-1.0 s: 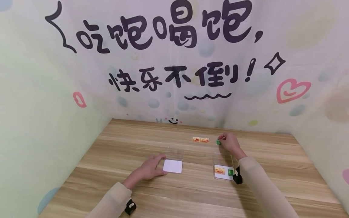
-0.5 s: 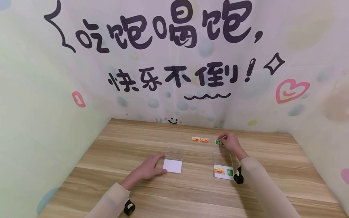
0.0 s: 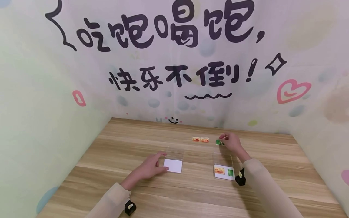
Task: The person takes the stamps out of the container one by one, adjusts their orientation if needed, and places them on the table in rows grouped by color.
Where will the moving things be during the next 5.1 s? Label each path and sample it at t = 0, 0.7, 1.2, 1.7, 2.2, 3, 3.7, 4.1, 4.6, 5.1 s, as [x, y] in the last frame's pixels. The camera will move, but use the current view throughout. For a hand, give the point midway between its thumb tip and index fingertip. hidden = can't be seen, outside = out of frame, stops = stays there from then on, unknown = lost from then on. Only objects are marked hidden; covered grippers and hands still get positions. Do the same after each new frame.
left hand: [167, 161] [177, 163] [186, 165] [191, 167] [196, 167] [203, 169] [208, 171] [211, 171] stops
right hand: [220, 139] [222, 142] [222, 143] [222, 146] [223, 149] [226, 154] [226, 160] [226, 162] [225, 164] [224, 166]

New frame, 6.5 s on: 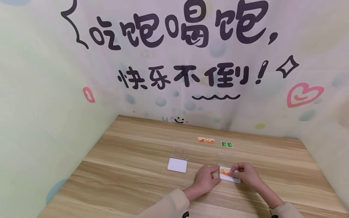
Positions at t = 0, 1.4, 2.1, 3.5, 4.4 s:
orange stamp: [226, 172] [230, 166] [229, 158] [220, 146] [218, 143]
right hand: [230, 173] [235, 167] [232, 158] [223, 145] [220, 141]

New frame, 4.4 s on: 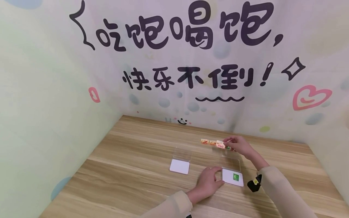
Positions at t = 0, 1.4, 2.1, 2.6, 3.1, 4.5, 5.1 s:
orange stamp: [221, 145] [213, 141] [210, 140] [209, 140] [206, 140] [198, 138] [197, 139]
right hand: [223, 143] [215, 139] [212, 138] [211, 138] [209, 137] [201, 136] [200, 136]

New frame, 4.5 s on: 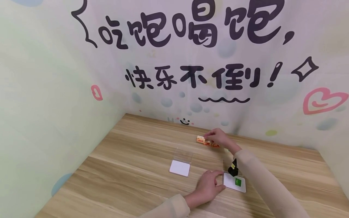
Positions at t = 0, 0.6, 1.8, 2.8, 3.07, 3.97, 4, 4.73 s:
right hand: [204, 138] [202, 138] [208, 137] [215, 140] [217, 141] [223, 149] [223, 149] [230, 157]

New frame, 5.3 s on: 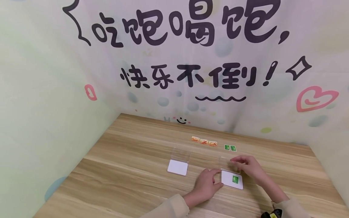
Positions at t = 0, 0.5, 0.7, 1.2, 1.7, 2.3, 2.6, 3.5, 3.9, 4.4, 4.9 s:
green stamp: [236, 179] [236, 179] [236, 179] [236, 179] [235, 179] [236, 179] [236, 179] [236, 178] [236, 176] [235, 171] [233, 164]
right hand: [231, 162] [235, 167] [235, 170] [236, 176] [236, 179] [237, 179] [237, 178] [237, 176] [236, 173] [236, 168] [234, 162]

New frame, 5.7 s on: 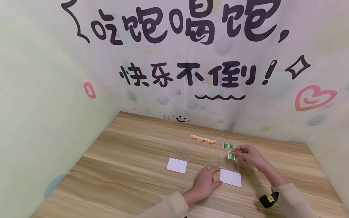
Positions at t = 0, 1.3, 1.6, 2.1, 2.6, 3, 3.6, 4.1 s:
green stamp: [232, 156] [228, 149] [227, 148] [225, 146] [224, 145] [223, 144] stops
right hand: [233, 153] [229, 146] [227, 145] [226, 143] [224, 143] [224, 142] stops

